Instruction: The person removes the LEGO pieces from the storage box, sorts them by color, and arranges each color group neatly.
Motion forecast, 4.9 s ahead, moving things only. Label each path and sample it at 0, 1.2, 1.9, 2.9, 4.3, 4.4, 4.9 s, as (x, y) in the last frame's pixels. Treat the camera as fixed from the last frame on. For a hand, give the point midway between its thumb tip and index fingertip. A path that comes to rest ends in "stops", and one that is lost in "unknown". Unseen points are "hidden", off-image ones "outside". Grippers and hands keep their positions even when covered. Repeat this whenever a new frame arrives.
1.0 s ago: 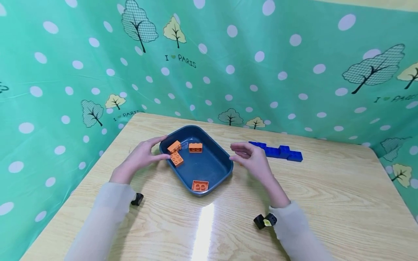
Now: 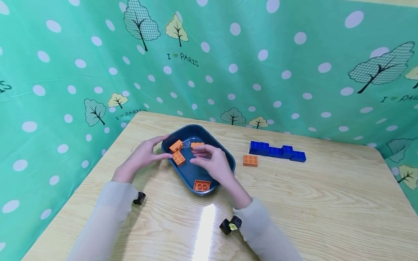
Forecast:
orange LEGO brick: (178, 158) (178, 160) (180, 162) (182, 161) (214, 147) (223, 146) (265, 150)
right hand: (189, 154) (176, 161) (177, 165) (180, 161) (218, 145) (228, 145) (271, 149)

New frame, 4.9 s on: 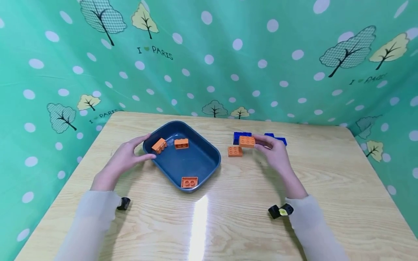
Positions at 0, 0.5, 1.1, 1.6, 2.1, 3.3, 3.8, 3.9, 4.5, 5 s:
orange LEGO brick: (247, 141) (253, 149) (251, 151) stops
right hand: (252, 140) (259, 147) (258, 149) (253, 142) (230, 129) (155, 121) (154, 132) (154, 134) (158, 140) (157, 144)

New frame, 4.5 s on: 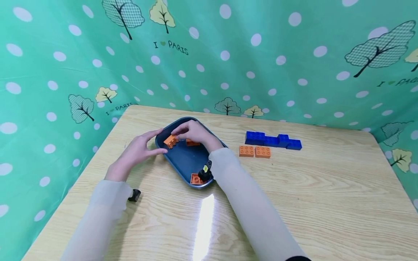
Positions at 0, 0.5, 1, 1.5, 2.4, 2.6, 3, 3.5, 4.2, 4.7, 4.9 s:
orange LEGO brick: (170, 141) (169, 142) (173, 148) (172, 148) (170, 145) (169, 143) (169, 141) (170, 134) (203, 122) (239, 127) (252, 132)
right hand: (170, 135) (169, 139) (170, 145) (169, 145) (168, 142) (167, 140) (168, 138) (169, 130) (204, 119) (241, 123) (254, 129)

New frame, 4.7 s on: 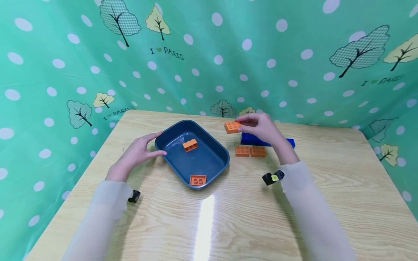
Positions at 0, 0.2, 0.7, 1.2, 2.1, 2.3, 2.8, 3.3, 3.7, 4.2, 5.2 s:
orange LEGO brick: (233, 127) (246, 131) (267, 142) (274, 150) (273, 152) stops
orange LEGO brick: (198, 181) (198, 181) (198, 181) (198, 181) (198, 181) (198, 181) (198, 181) (198, 181) (198, 181) (196, 181) (198, 167)
right hand: (235, 124) (248, 129) (270, 141) (278, 149) (275, 150) (275, 147) (256, 144) (213, 153) (188, 171) (186, 183) (199, 164)

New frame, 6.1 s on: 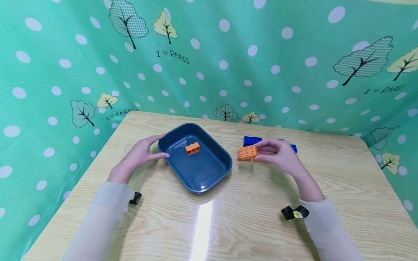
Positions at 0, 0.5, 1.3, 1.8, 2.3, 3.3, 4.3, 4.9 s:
orange LEGO brick: (248, 152) (274, 152) (292, 159) (291, 160) (289, 160) hidden (289, 160) (289, 160)
right hand: (253, 152) (282, 153) (298, 160) (295, 162) (294, 160) (266, 144) (196, 137) (189, 144)

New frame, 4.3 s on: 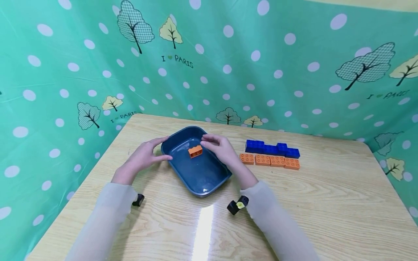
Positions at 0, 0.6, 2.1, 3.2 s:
orange LEGO brick: (195, 152) (191, 154) (181, 160) (245, 138)
right hand: (200, 139) (192, 147) (181, 157) (248, 136)

